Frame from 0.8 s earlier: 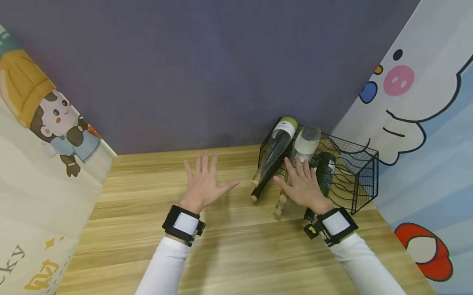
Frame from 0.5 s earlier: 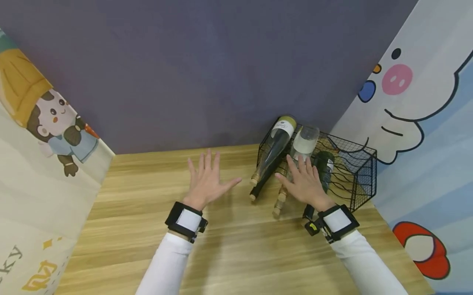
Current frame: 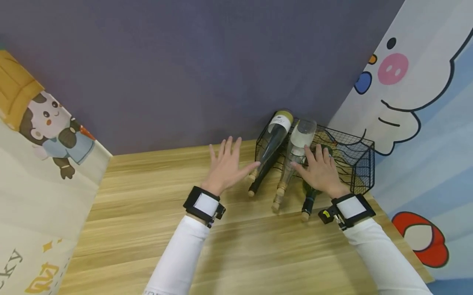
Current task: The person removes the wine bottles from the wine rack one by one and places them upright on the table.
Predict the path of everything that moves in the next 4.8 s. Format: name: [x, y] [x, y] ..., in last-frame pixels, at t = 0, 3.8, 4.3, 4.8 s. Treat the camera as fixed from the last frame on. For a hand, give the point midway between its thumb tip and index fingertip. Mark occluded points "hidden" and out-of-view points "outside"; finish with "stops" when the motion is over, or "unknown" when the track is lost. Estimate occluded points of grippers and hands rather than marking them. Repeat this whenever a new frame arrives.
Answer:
left hand: [251, 149] [270, 164] [268, 168] [265, 171]

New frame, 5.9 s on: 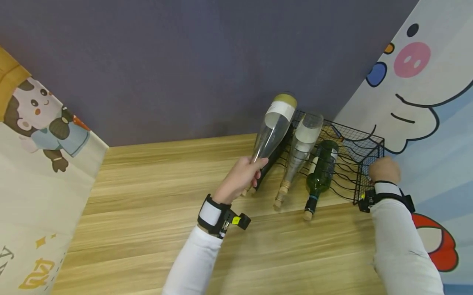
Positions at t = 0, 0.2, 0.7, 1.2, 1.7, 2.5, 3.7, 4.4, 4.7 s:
clear wine bottle with white and gold label: [271, 129] [271, 130] [260, 128] [246, 127] [220, 131] [189, 140] [183, 160] [183, 163] [187, 164]
left hand: [269, 164] [266, 168] [254, 170] [238, 169] [211, 174] [184, 175] [178, 187] [178, 192] [172, 190]

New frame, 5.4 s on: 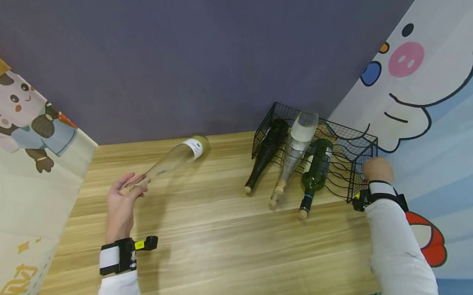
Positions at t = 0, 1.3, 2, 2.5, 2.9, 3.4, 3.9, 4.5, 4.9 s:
clear wine bottle with white and gold label: [176, 157] [180, 162] [182, 156] [188, 157] [186, 154] [181, 152] [180, 154] [181, 163] [184, 169]
left hand: [140, 179] [140, 172] [175, 167] [199, 178] [195, 174] [186, 159] [174, 151] [169, 139] [173, 139]

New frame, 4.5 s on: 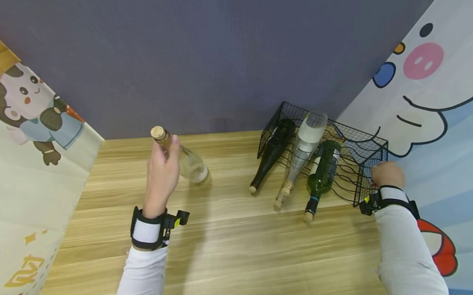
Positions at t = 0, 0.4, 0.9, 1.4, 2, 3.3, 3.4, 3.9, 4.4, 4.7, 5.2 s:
clear wine bottle with white and gold label: [187, 161] [190, 167] [194, 172] [197, 173] [198, 171] [184, 161] [182, 160] [167, 155] [147, 150] [134, 148] [118, 149]
left hand: [175, 137] [180, 137] [190, 138] [200, 145] [198, 150] [183, 141] [180, 140] [162, 132] [137, 124] [121, 121] [102, 121]

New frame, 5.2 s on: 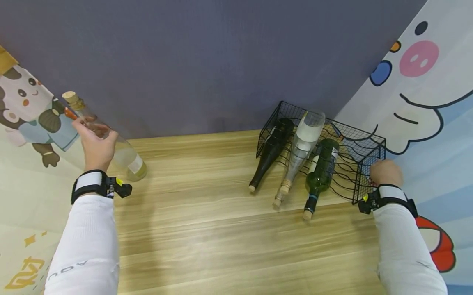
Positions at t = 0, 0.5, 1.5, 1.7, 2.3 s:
left hand: [101, 122] [102, 123] [61, 95] [54, 86] unknown

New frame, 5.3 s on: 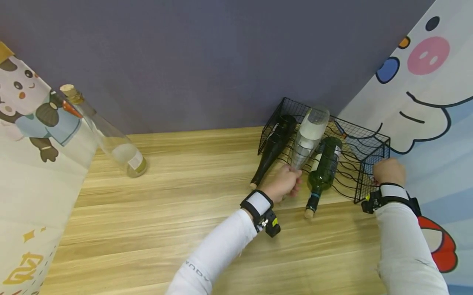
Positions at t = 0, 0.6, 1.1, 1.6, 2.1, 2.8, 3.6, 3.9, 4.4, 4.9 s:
clear wine bottle with white label: [307, 138] [308, 139] [307, 139] [308, 140] [306, 139] [297, 132] [292, 123] [280, 122] [255, 121] [241, 121]
left hand: [304, 174] [301, 171] [302, 175] [298, 173] [293, 172] [282, 165] [274, 159] [260, 159] [237, 161] [221, 162]

